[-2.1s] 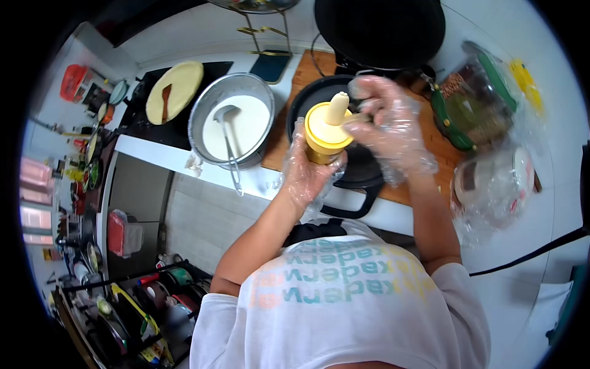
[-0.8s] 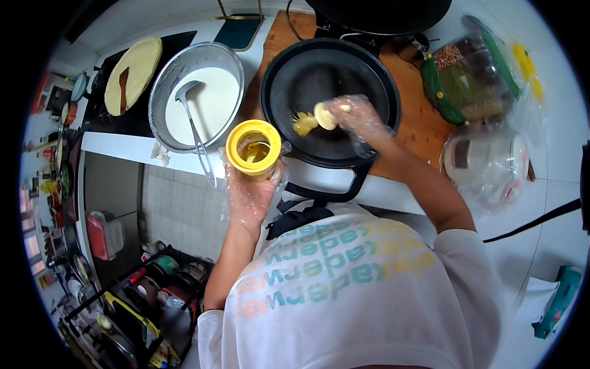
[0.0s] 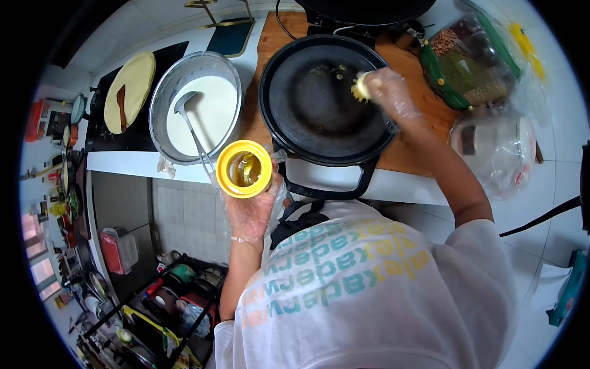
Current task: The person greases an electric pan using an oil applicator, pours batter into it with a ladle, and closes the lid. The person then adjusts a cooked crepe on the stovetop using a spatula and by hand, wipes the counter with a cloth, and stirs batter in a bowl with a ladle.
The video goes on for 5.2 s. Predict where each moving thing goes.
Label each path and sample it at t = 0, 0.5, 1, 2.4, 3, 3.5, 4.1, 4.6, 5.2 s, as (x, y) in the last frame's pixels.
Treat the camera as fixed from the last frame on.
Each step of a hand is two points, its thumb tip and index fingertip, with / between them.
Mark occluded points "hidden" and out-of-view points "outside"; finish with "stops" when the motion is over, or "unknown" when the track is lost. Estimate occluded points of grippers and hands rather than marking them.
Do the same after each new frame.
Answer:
oil jar with yellow rim: (245, 171) (255, 163) (262, 162) (268, 162) (292, 152) (294, 134) (298, 133) (257, 154) (241, 173)
yellow oil brush: (363, 87) (361, 135) (341, 96) (401, 122) (388, 106) (338, 127) (339, 113) (398, 94) (391, 92)
left hand: (220, 168)/(250, 150) (232, 159)/(261, 143) (235, 161)/(264, 143) (244, 155)/(277, 139) (264, 146)/(288, 135) (266, 126)/(281, 122) (266, 128)/(287, 124) (235, 153)/(262, 141) (222, 170)/(248, 152)
right hand: (368, 83)/(366, 82) (370, 116)/(368, 115) (351, 97)/(350, 96) (408, 121)/(408, 120) (393, 107)/(392, 100) (357, 117)/(352, 109) (357, 104)/(354, 93) (406, 90)/(405, 93) (396, 90)/(396, 90)

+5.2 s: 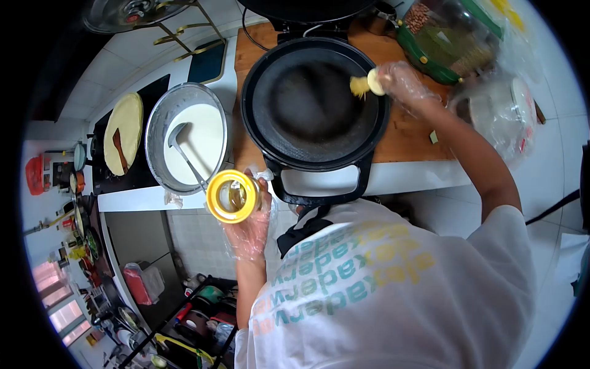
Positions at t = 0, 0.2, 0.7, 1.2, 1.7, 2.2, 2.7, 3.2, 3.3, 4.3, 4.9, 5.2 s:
oil jar with yellow rim: (234, 196) (233, 208) (233, 197) (237, 208) (242, 182) (282, 128) (330, 123) (365, 123) (369, 121) (432, 90) stops
yellow oil brush: (372, 83) (336, 54) (362, 134) (309, 82) (367, 81) (351, 72) (348, 109) (382, 112) (383, 112) (441, 85) stops
left hand: (216, 198)/(237, 175) (212, 204)/(231, 182) (216, 194)/(240, 173) (226, 208)/(247, 184) (231, 189)/(257, 166) (259, 134)/(282, 125) (315, 114)/(335, 110) (375, 104)/(392, 108) (380, 106)/(396, 111) (224, 215)/(227, 206) (210, 182)/(218, 176) (208, 186)/(217, 177)
right hand: (376, 79)/(376, 79) (340, 50)/(343, 48) (371, 128)/(369, 125) (319, 77)/(320, 75) (376, 80)/(378, 79) (386, 76)/(384, 72) (373, 122)/(363, 103) (407, 151)/(417, 95) (411, 143)/(420, 96) (431, 106)/(444, 98) unknown

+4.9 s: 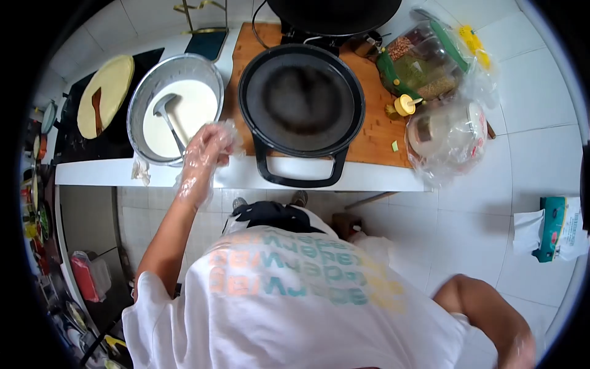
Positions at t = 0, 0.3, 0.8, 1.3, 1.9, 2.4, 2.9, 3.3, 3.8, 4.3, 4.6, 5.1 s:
gray ladle: (173, 132) (173, 132) (173, 132) (183, 125) (183, 143) (190, 130) (193, 95) (197, 94) (198, 94) (191, 115) (192, 114) (203, 104)
black electric pan with hinged lid: (301, 100) (301, 100) (301, 100) (301, 100) (301, 100) (301, 100) (302, 100) (288, 100) stops
left hand: (226, 132)/(229, 132) (217, 140)/(222, 136) (129, 173)/(129, 170) (141, 130)/(139, 136) (143, 144)/(144, 146) (158, 174)/(167, 176) (274, 161)/(279, 165) (246, 156)/(247, 163) (180, 169)/(179, 171) (156, 164)/(156, 168) (162, 168)/(163, 170) (165, 166)/(166, 169)

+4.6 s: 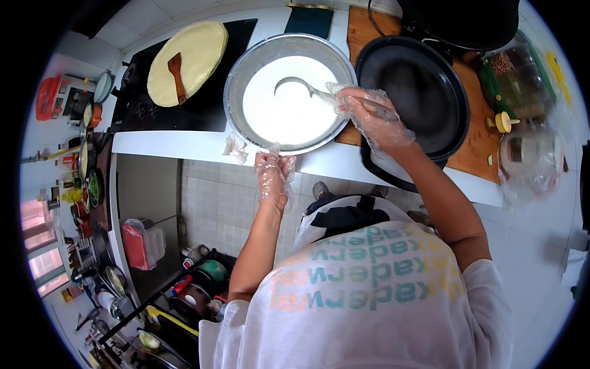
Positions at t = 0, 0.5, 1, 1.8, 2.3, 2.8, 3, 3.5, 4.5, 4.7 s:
gray ladle: (327, 97) (346, 88) (349, 106) (386, 89) (387, 85) (431, 85) (460, 98) (484, 105) (474, 108) (463, 111)
left hand: (274, 150)/(274, 153) (278, 149)/(278, 152) (286, 149)/(286, 155) stops
right hand: (350, 103)/(344, 100) (366, 107)/(360, 100) (380, 90)/(373, 94) (415, 70)/(405, 75) (412, 64)/(401, 71) (471, 77)/(459, 78) (494, 96)/(484, 96) (486, 139)/(486, 128) (497, 131)/(493, 125) (500, 133)/(494, 130)

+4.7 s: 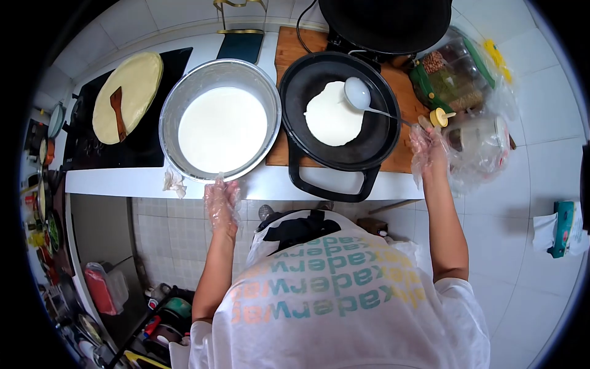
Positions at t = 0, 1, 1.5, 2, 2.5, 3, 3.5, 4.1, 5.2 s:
gray ladle: (390, 115) (261, 109) (259, 139) (269, 121) (274, 122) (281, 116) (283, 117) (339, 105) (422, 105)
left hand: (220, 179)/(222, 181) (210, 181)/(208, 186) stops
right hand: (431, 129)/(425, 128) (281, 132)/(274, 124) (287, 123)/(284, 126) (297, 99)/(292, 103) (306, 99)/(301, 105) (310, 97)/(307, 101) (313, 94)/(309, 99) (390, 93)/(380, 95) (432, 149)/(428, 141)

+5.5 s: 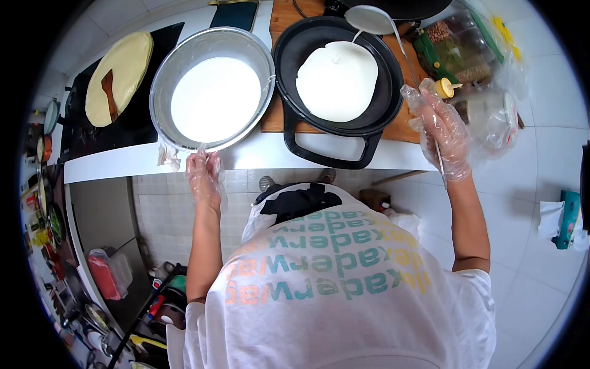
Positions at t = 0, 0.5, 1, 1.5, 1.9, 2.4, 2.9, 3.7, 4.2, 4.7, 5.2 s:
gray ladle: (405, 57) (388, 61) (376, 62) (227, 96) (215, 113) stops
metal batter bowl: (213, 89) (211, 90) (206, 86) (195, 81) stops
black electric pan with hinged lid: (337, 76) (337, 76) (337, 76) (337, 76) (337, 76) (337, 76) (338, 78) (371, 93) (375, 94) (374, 91) (374, 88)
left hand: (202, 151)/(199, 154) (202, 151)/(199, 154) (187, 146)/(187, 146) (158, 136)/(159, 132) (180, 159)/(187, 157) (284, 160)/(303, 157) (313, 158)/(333, 156) (324, 162)/(345, 168) (327, 161)/(349, 167) (342, 144)/(355, 158) (350, 142)/(354, 147)
right hand: (422, 119)/(419, 107) (411, 119)/(403, 105) (426, 75)/(417, 75) (230, 103)/(235, 92) (255, 160)/(254, 150) unknown

